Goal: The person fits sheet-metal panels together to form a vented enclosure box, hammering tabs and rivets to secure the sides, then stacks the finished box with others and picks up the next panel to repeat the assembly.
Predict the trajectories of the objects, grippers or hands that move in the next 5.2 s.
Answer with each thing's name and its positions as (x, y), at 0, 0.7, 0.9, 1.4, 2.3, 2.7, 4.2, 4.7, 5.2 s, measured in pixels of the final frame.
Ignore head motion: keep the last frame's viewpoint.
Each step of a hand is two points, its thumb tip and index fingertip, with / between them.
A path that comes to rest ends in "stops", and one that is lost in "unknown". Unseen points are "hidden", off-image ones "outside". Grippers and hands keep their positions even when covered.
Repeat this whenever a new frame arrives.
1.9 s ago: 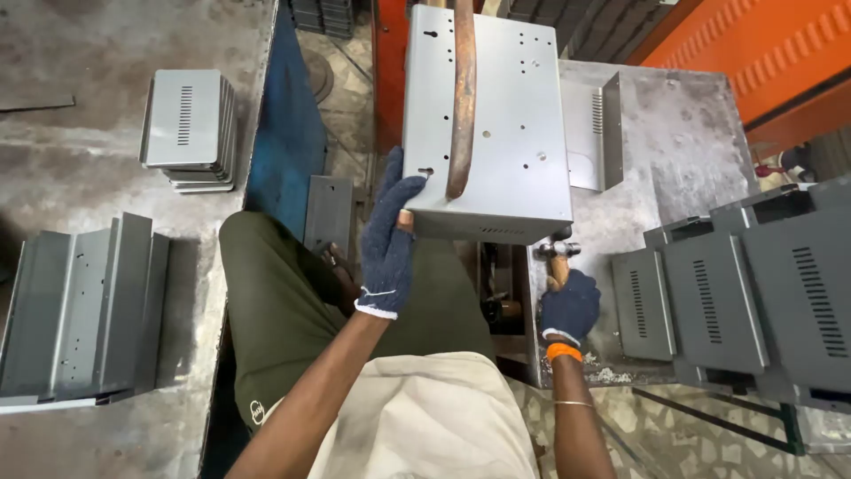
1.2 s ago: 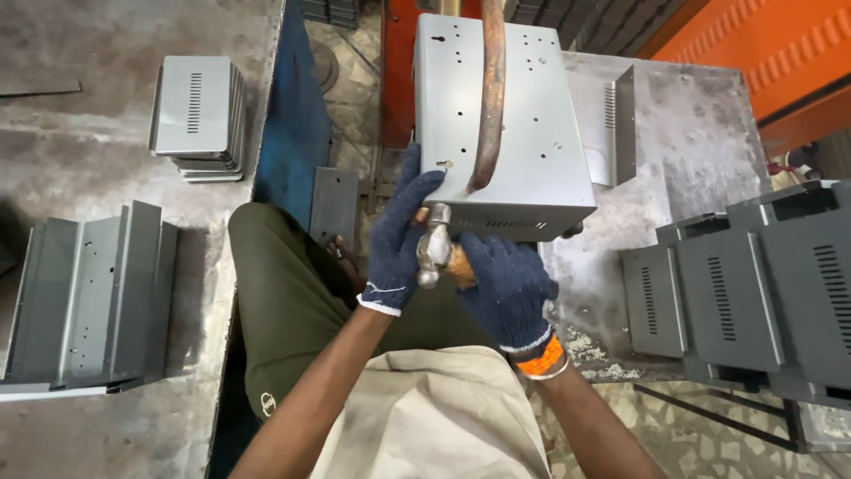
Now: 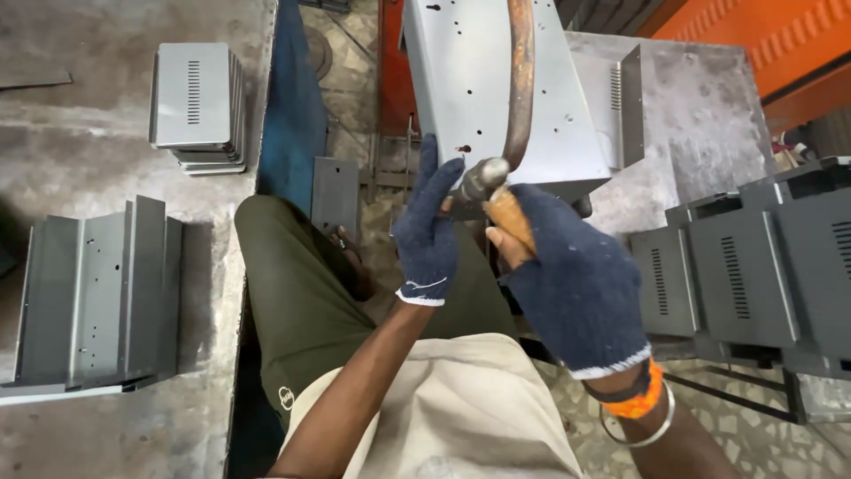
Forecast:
grey vented sheet-metal enclosure box: (505, 96) (512, 101) (536, 101) (551, 102) (554, 92) (543, 89) (544, 131) (551, 166) (600, 146)
ball-peen hammer with wooden handle: (512, 220) (591, 267) (596, 266) (614, 277) stops
left hand: (453, 204)/(461, 167) (445, 191)/(459, 160) (455, 186)/(468, 160) (479, 179)/(483, 140) (469, 177)/(467, 138) (453, 179)/(452, 142) (472, 151)/(447, 115) (495, 157)/(478, 104) (509, 180)/(489, 112)
right hand: (499, 240)/(496, 203) (585, 284)/(591, 252) (597, 247)/(601, 237) (616, 128)/(608, 117) (624, 144)/(602, 137) (605, 131)/(593, 122) (535, 176)/(529, 166) (534, 126)/(549, 158) (553, 115)/(575, 138)

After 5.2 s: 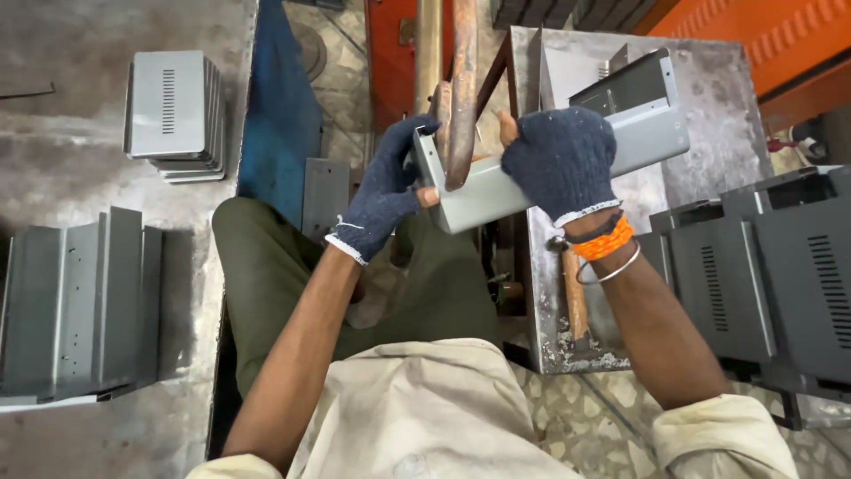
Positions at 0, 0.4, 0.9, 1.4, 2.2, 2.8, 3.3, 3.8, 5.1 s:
grey vented sheet-metal enclosure box: (548, 157) (549, 159) (553, 149) (542, 143) (476, 244) (495, 257) (333, 119) (340, 122) (357, 119)
left hand: (452, 193)/(433, 123) (449, 200)/(432, 128) (449, 186)/(431, 115) (413, 157)/(426, 118) (399, 239)/(387, 227) (398, 213)/(386, 256) (404, 108)/(386, 113) (408, 107)/(391, 107) (431, 117)/(413, 110)
right hand: (503, 126)/(528, 148) (501, 120)/(531, 149) (508, 126)/(522, 134) (495, 123)/(516, 130) (527, 222)/(530, 252) (572, 226)/(579, 227) (453, 199)/(471, 128) (448, 192)/(474, 138) (483, 168)/(485, 147)

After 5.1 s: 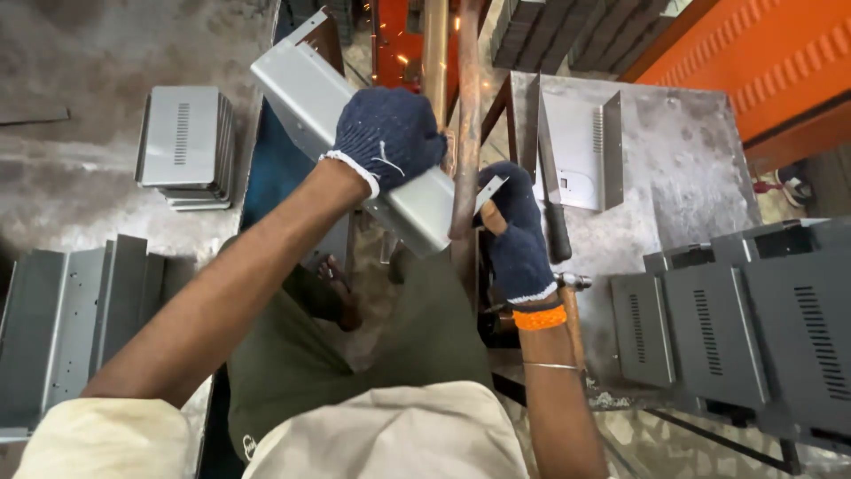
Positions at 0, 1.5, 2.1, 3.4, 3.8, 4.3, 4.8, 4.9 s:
grey vented sheet-metal enclosure box: (366, 146) (364, 278) (431, 315) hidden hidden hidden hidden hidden
ball-peen hammer with wooden handle: (573, 319) (536, 369) (574, 304) (552, 305) stops
grey bent sheet-metal chassis with holes: (73, 326) (73, 326) (73, 326) (73, 326) (45, 349) outside (279, 193) (292, 188)
left hand: (436, 144)/(419, 137) (402, 231)/(397, 256) (477, 276)/(454, 320) (417, 274)/(422, 268) (127, 329)/(71, 307) (106, 349)/(72, 269) (179, 161)/(151, 127) (207, 148)/(151, 123)
right hand: (487, 195)/(489, 174) (517, 348)/(519, 354) (570, 275)/(572, 252) (483, 255)/(484, 259) (324, 265)/(328, 270) (163, 313)/(93, 236) (310, 250)/(337, 206) (324, 244)/(345, 205)

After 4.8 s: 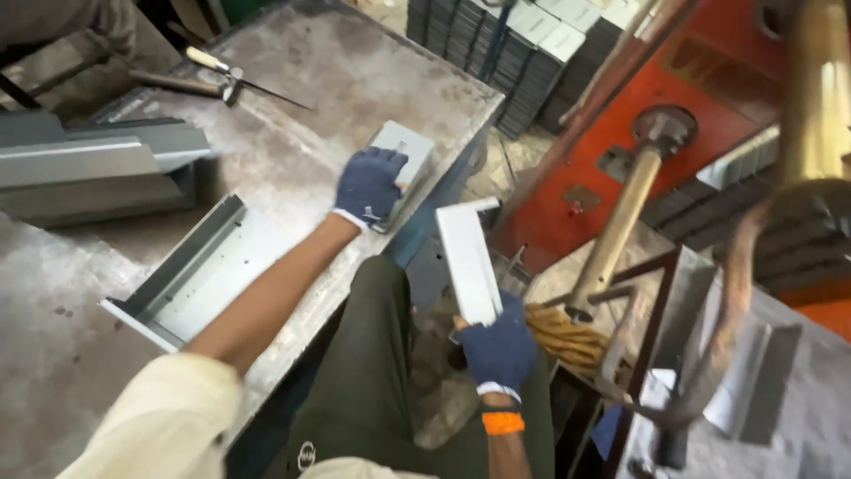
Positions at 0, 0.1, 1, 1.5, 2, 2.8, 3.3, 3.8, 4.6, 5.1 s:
grey bent sheet-metal chassis with holes: (469, 266) (481, 266) (473, 311) outside outside (760, 447) (789, 446) (827, 416) (809, 391) (820, 428)
small grey vented end panel: (398, 157) (403, 156) (343, 207) (409, 295) (482, 316) (541, 352) (552, 341) (571, 304) (580, 303) (573, 374)
left hand: (399, 192)/(400, 160) (419, 190)/(396, 153) (288, 253)/(319, 210) (391, 299)/(441, 311) (479, 319)/(517, 336) (580, 327)/(565, 353) (594, 388)/(573, 331) (618, 446)/(594, 297) (606, 418)/(592, 279) (586, 314)/(591, 270)
right hand: (456, 322)/(496, 298) (469, 324)/(504, 301) (469, 331)/(503, 313) outside outside/(732, 454) (652, 461)/(650, 433) (672, 466)/(666, 441) (700, 413)/(702, 396) (688, 395)/(687, 391) (715, 448)/(725, 433)

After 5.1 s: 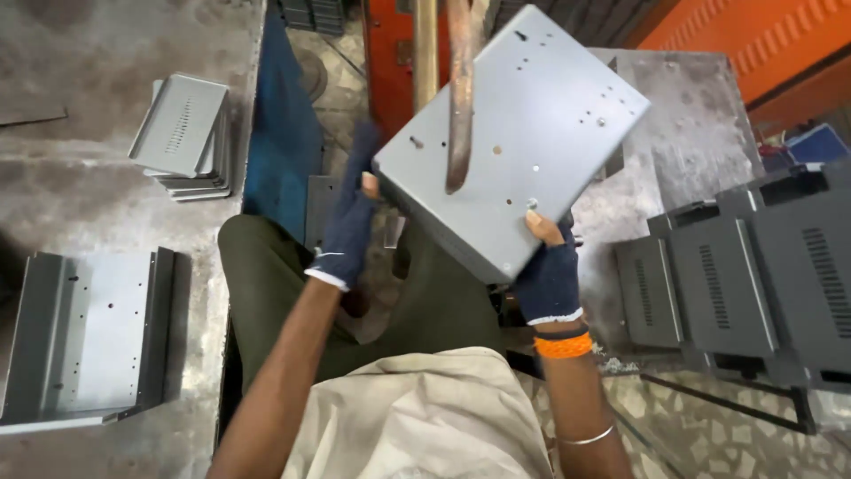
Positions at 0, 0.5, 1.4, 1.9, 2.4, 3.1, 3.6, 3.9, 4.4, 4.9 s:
grey bent sheet-metal chassis with holes: (512, 144) (512, 143) (517, 134) (521, 129) (522, 124) (506, 116) (471, 109) (438, 105) (433, 97) (501, 166)
small grey vented end panel: (436, 229) (483, 247) (484, 246) (481, 244) (493, 233) (511, 231) (460, 225) (420, 219) (406, 209) (420, 229)
left hand: (379, 173)/(364, 132) (411, 186)/(435, 170) (410, 195)/(436, 183) (410, 198)/(434, 184) (430, 187)/(443, 169) (460, 217)/(426, 167) (403, 212)/(373, 163) (366, 200)/(339, 160) (363, 192)/(334, 153) (439, 248)/(415, 198)
right hand: (526, 212)/(535, 196) (571, 203)/(566, 190) (563, 201)/(566, 188) (561, 192)/(565, 179) (573, 178)/(572, 152) (580, 166)/(571, 155) (535, 166)/(527, 154) (506, 163)/(490, 153) (492, 184)/(489, 144) (488, 224)/(502, 201)

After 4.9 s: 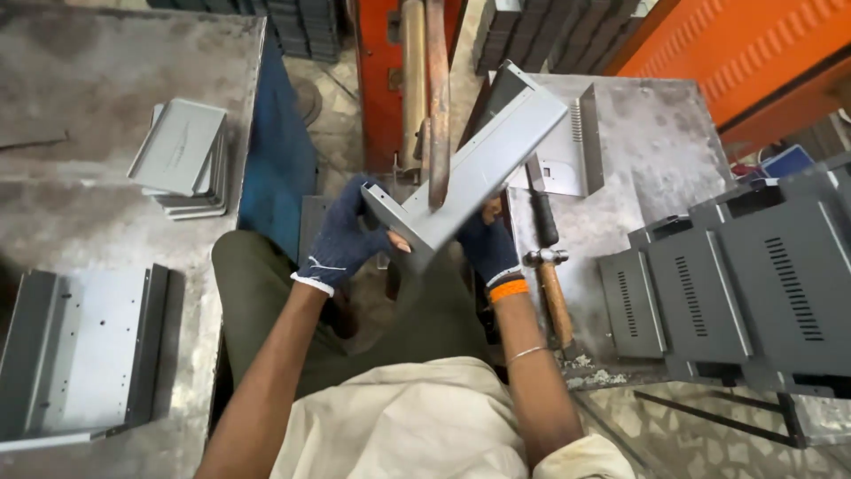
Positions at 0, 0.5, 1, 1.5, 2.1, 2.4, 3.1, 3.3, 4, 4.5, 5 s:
ball-peen hammer with wooden handle: (552, 295) (545, 272) (467, 301) (487, 280) (502, 267) (508, 282) (442, 248) (479, 238) (518, 282) (535, 268) (535, 268)
grey bent sheet-metal chassis with holes: (472, 162) (432, 169) (431, 156) (430, 182) (427, 189) (434, 197) (394, 142) (393, 142) (399, 168) (439, 233) (505, 158)
small grey vented end panel: (396, 229) (393, 245) (391, 241) (397, 259) (390, 263) (387, 247) (341, 191) (342, 193) (358, 211) (384, 204) (400, 194)
left hand: (411, 243)/(385, 196) (409, 245)/(371, 209) (412, 260)/(381, 220) (404, 241)/(370, 219) (373, 257)/(373, 255) (360, 222)/(378, 241) (303, 202)/(339, 194) (307, 205)/(343, 196) (337, 200)/(356, 226) (385, 175)/(355, 146) (417, 206)/(395, 141)
right hand: (467, 222)/(479, 199) (536, 249)/(545, 253) (456, 286)/(453, 262) (488, 254)/(482, 262) (486, 245)/(498, 260) (505, 262)/(507, 293) (452, 236)/(471, 241) (473, 228)/(488, 227) (504, 273)/(520, 255) (468, 186)/(479, 173) (462, 141)/(482, 149)

